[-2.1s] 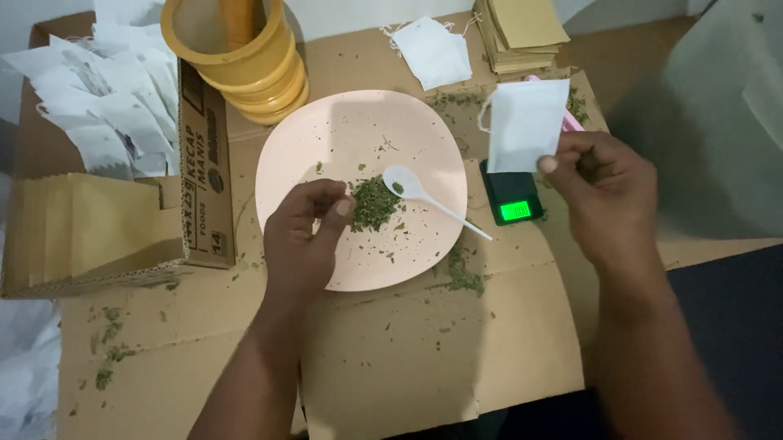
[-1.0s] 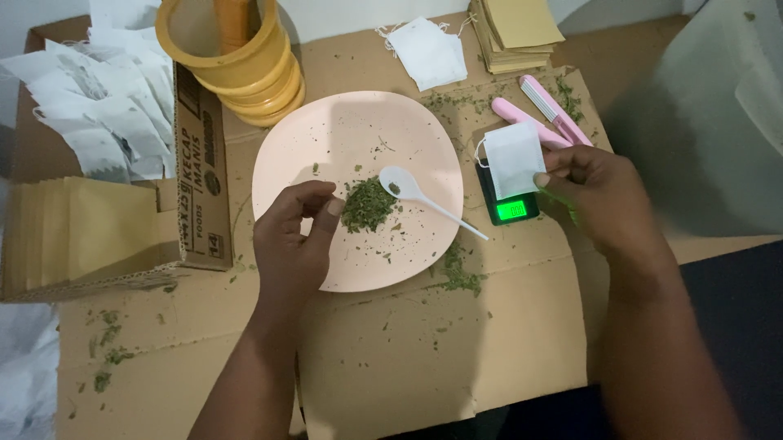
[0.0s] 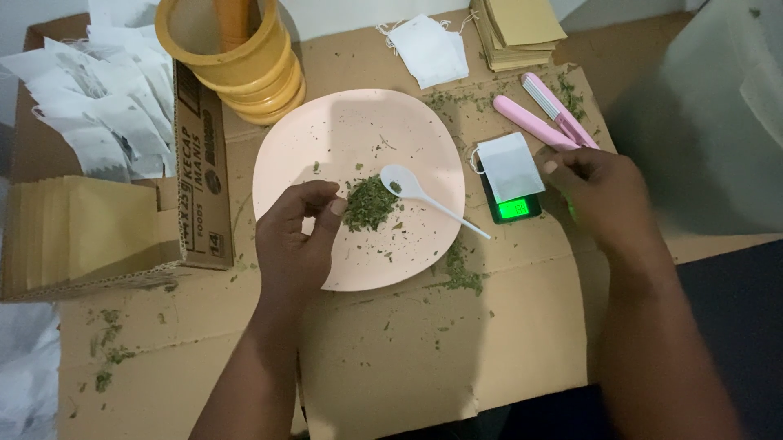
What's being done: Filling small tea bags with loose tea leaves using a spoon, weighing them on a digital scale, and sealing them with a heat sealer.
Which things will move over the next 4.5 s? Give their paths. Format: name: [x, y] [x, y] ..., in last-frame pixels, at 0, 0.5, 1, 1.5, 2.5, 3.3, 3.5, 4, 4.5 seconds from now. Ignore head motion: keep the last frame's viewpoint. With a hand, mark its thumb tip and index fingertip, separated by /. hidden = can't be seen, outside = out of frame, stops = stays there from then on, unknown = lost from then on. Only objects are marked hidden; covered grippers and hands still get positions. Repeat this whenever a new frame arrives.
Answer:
white filled tea bag: [510, 167] [510, 167] [510, 167] [510, 167] [510, 167] [510, 167] [510, 167] [508, 167] [501, 151]
right hand: [547, 166]/[540, 173] [562, 159]/[554, 168] [563, 159]/[554, 167] [563, 158]/[553, 169] [563, 159]/[557, 175] [560, 159]/[553, 168] [560, 159]/[554, 173] [534, 170]/[535, 163] [531, 169]/[526, 157]

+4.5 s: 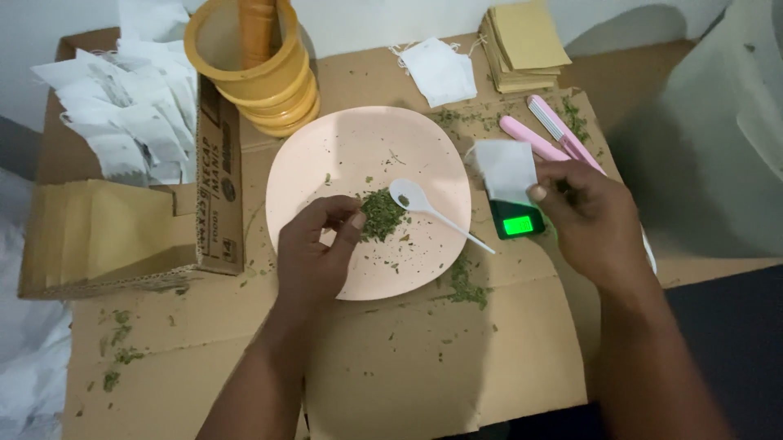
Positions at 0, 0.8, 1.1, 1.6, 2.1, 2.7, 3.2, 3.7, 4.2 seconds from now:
white filled tea bag: [508, 171] [383, 268] [384, 282] [367, 227] [358, 215] [369, 229] [377, 230] stops
pink heat sealer: [559, 144] [559, 144] [559, 144] [557, 151] [576, 123] [418, 226] [412, 227] stops
left hand: [359, 219]/[359, 206] [381, 262]/[397, 229] [377, 262]/[381, 252] [348, 218]/[348, 214] [335, 208]/[339, 204] [353, 218]/[355, 211] [355, 219]/[363, 208] [358, 221]/[362, 215] [357, 221]/[361, 218]
right hand: [536, 189]/[532, 177] [405, 263]/[414, 241] [402, 269]/[409, 229] [552, 176]/[573, 140] [577, 173]/[582, 140] [429, 256]/[425, 201] [424, 255]/[423, 214] stops

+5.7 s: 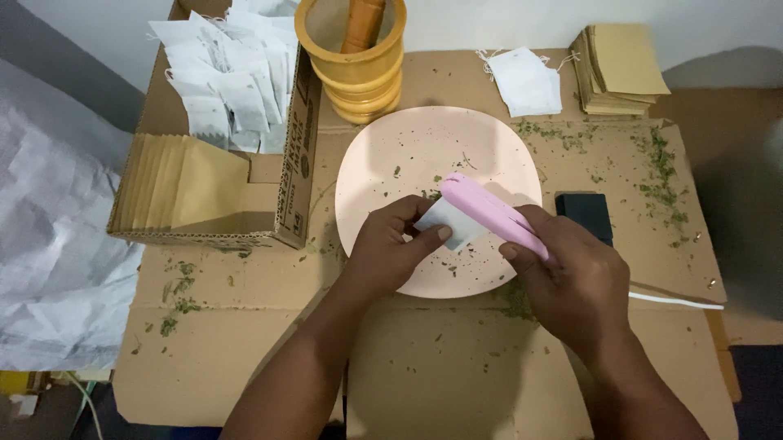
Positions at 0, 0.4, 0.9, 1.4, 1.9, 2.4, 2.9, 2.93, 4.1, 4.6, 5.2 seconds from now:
pink heat sealer: [500, 219] [498, 221] [497, 221] [498, 221] [498, 221] [496, 222] [497, 223] [496, 223] [496, 223] [495, 223] [640, 162]
left hand: [446, 231]/[444, 225] [446, 231]/[444, 222] [447, 231]/[449, 218] [446, 230]/[448, 216] [447, 230]/[446, 220] [446, 231]/[446, 220] [446, 232]/[448, 219] [447, 232]/[447, 219] [447, 232]/[446, 222] [445, 229]/[448, 221] [435, 218]/[433, 225]
right hand: [510, 241]/[516, 209] [509, 246]/[517, 210] [506, 245]/[516, 212] [507, 246]/[515, 210] [507, 247]/[515, 212] [506, 248]/[517, 212] [505, 247]/[515, 214] [505, 248]/[516, 213] [506, 248]/[513, 214] [503, 250]/[516, 213] [634, 198]/[644, 177]

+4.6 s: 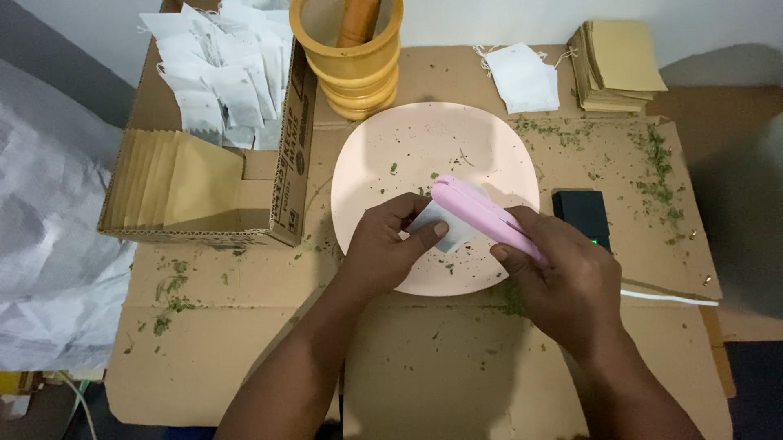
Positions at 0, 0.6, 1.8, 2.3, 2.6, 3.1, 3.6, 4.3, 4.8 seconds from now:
white filled tea bag: [449, 220] [444, 214] [445, 259] [399, 292] stops
pink heat sealer: [492, 220] [637, 159] [631, 185] stops
brown paper envelope: [624, 55] [624, 55] [624, 55] [624, 55] [624, 55] [624, 55] [624, 55] [631, 50] [672, 79]
left hand: [442, 226]/[445, 218] [432, 216]/[430, 222] [421, 214]/[433, 215] [378, 184]/[385, 182] [379, 184]/[383, 181] [376, 179]/[383, 184] [412, 181]/[418, 171] [442, 112]/[442, 102] [472, 118]/[467, 88]
right hand: [500, 247]/[513, 210] [632, 195]/[641, 175] [476, 258]/[464, 244] [417, 288]/[416, 272] [445, 266]/[447, 233] [645, 104]/[651, 79] [624, 102]/[623, 85] [624, 94]/[620, 87] [657, 59]/[653, 46]

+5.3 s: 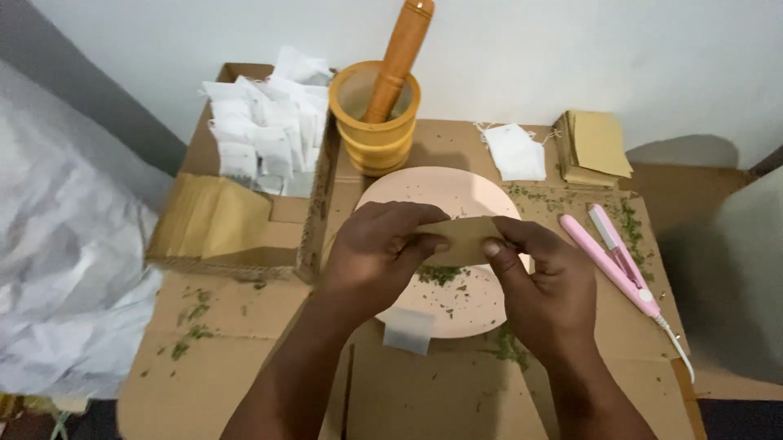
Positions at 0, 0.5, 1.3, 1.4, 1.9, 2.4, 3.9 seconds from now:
brown paper envelope: [461, 241] [436, 258] [432, 267] [433, 268] [429, 270] [435, 266] [442, 262]
left hand: [436, 231]/[447, 206] [437, 265]/[439, 229] [426, 263]/[429, 238] [425, 263]/[428, 236] [434, 263]/[429, 234] [435, 260]/[432, 235] [424, 259]/[430, 254]
right hand: [490, 240]/[495, 223] [460, 260]/[469, 232] [462, 265]/[468, 248] [465, 268]/[467, 251] [454, 279]/[451, 258] [455, 269]/[459, 261] [450, 275]/[457, 267]

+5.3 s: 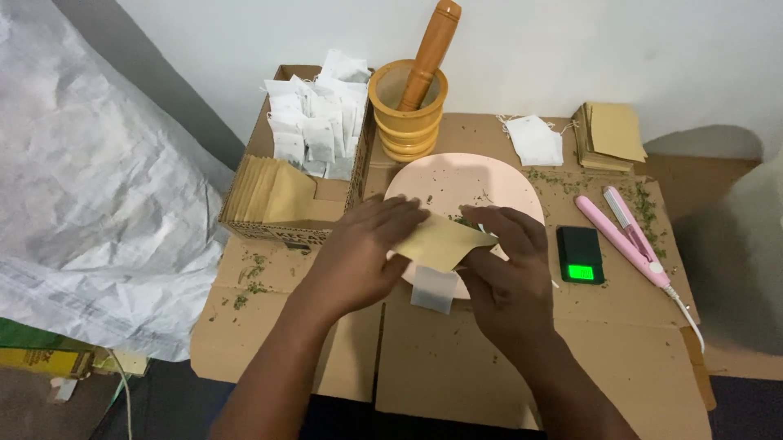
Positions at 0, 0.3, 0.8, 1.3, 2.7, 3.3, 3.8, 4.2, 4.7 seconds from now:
white filled tea bag: [433, 290] [433, 290] [433, 290] [433, 290] [433, 290] [433, 290] [433, 290] [423, 277] [439, 256]
brown paper envelope: [440, 243] [436, 258] [433, 266] [425, 273] [431, 270] [413, 270] [392, 276] [391, 276] [398, 278]
left hand: [402, 256]/[421, 216] [425, 289]/[455, 222] [424, 294]/[459, 230] [431, 301]/[467, 235] [412, 283]/[443, 231] [412, 292]/[438, 240] [391, 303]/[403, 239] [400, 295]/[393, 239] [410, 291]/[390, 239]
right hand: [455, 254]/[460, 266] [442, 257]/[450, 273] [441, 266]/[455, 285] [440, 257]/[439, 273] [456, 288]/[453, 300] [449, 282]/[424, 286] [440, 279]/[433, 250] [446, 272]/[436, 260] [480, 260]/[485, 241]

